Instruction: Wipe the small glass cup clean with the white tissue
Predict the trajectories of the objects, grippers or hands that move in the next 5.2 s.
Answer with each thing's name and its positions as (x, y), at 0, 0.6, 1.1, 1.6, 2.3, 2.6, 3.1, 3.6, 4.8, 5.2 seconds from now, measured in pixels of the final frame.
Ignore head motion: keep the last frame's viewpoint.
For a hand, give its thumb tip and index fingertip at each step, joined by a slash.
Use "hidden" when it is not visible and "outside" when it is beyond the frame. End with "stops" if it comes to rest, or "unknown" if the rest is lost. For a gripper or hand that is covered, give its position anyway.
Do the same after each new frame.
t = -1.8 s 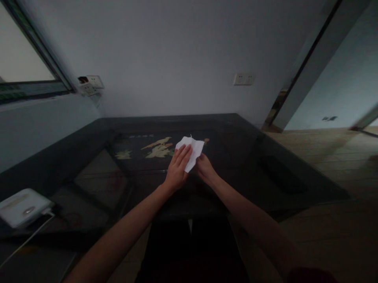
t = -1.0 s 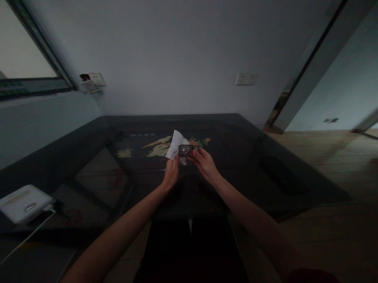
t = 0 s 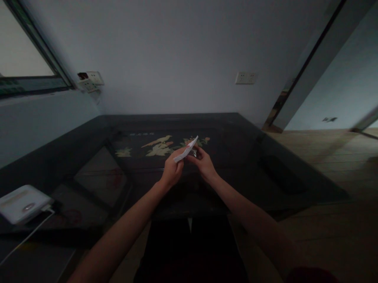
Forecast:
white tissue: (187, 149) (178, 142) (190, 152) (185, 147) (184, 147) (185, 146) (194, 155) (186, 145) (195, 155) (189, 151)
small glass cup: (193, 153) (197, 149) (199, 151) (192, 158) (198, 153) (196, 155) (205, 150) (192, 159) hidden hidden
left hand: (182, 157)/(189, 149) (176, 151)/(180, 146) (186, 165)/(193, 150) (184, 159)/(189, 147) (182, 159)/(190, 149) (182, 156)/(190, 147) (189, 171)/(195, 156) (185, 159)/(191, 150) (190, 169)/(197, 153) (188, 163)/(192, 155)
right hand: (187, 156)/(191, 146) (208, 141)/(198, 142) (207, 142)/(194, 144) (196, 151)/(188, 150) (206, 143)/(193, 146) (204, 144)/(189, 148) (210, 142)/(198, 146) (196, 150)/(189, 153) (202, 145)/(197, 148) (197, 148)/(192, 149)

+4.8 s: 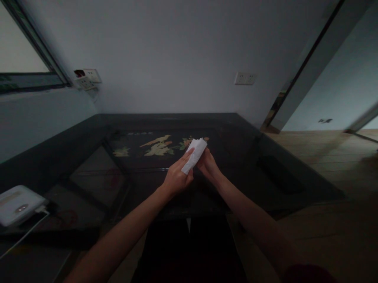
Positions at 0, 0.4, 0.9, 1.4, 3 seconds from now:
white tissue: (195, 155) (188, 151) (183, 147) stops
small glass cup: hidden hidden (189, 158) (200, 149) (195, 155)
left hand: (190, 169)/(197, 153) (187, 163)/(191, 155) (177, 151)/(181, 162) (179, 155)/(185, 162) (182, 158)/(186, 153)
right hand: (202, 145)/(197, 148) (197, 148)/(191, 149) (194, 150)/(188, 151) (209, 140)/(199, 142) (201, 145)/(192, 145)

